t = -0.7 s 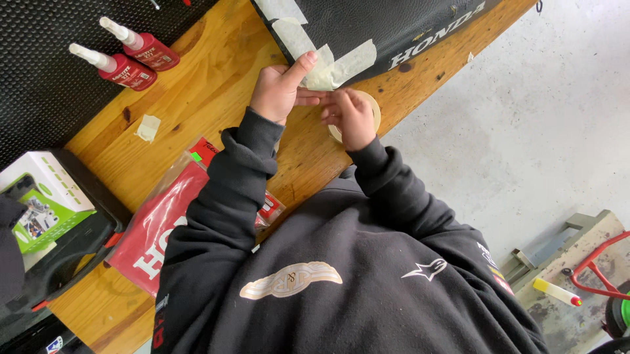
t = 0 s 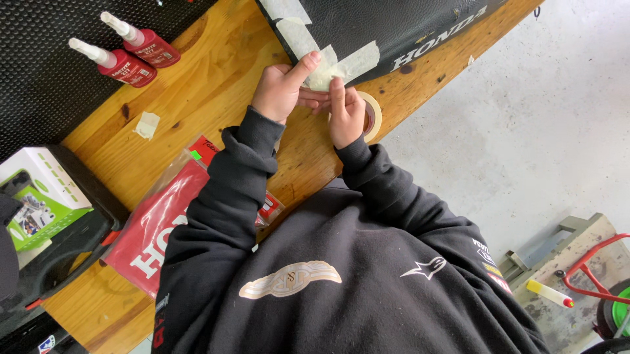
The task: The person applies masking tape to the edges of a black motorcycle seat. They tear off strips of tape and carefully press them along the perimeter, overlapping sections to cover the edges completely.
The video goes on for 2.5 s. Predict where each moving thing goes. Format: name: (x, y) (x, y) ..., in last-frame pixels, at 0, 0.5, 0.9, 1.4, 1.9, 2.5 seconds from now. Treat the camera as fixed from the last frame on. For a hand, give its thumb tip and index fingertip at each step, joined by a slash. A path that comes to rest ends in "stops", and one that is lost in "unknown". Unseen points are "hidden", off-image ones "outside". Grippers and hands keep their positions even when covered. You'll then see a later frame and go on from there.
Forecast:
right hand: (337, 81)/(322, 104) (389, 65)/(390, 57) (376, 48)/(375, 45) (375, 49)/(378, 52) (375, 43)/(378, 48) (370, 62)/(381, 33)

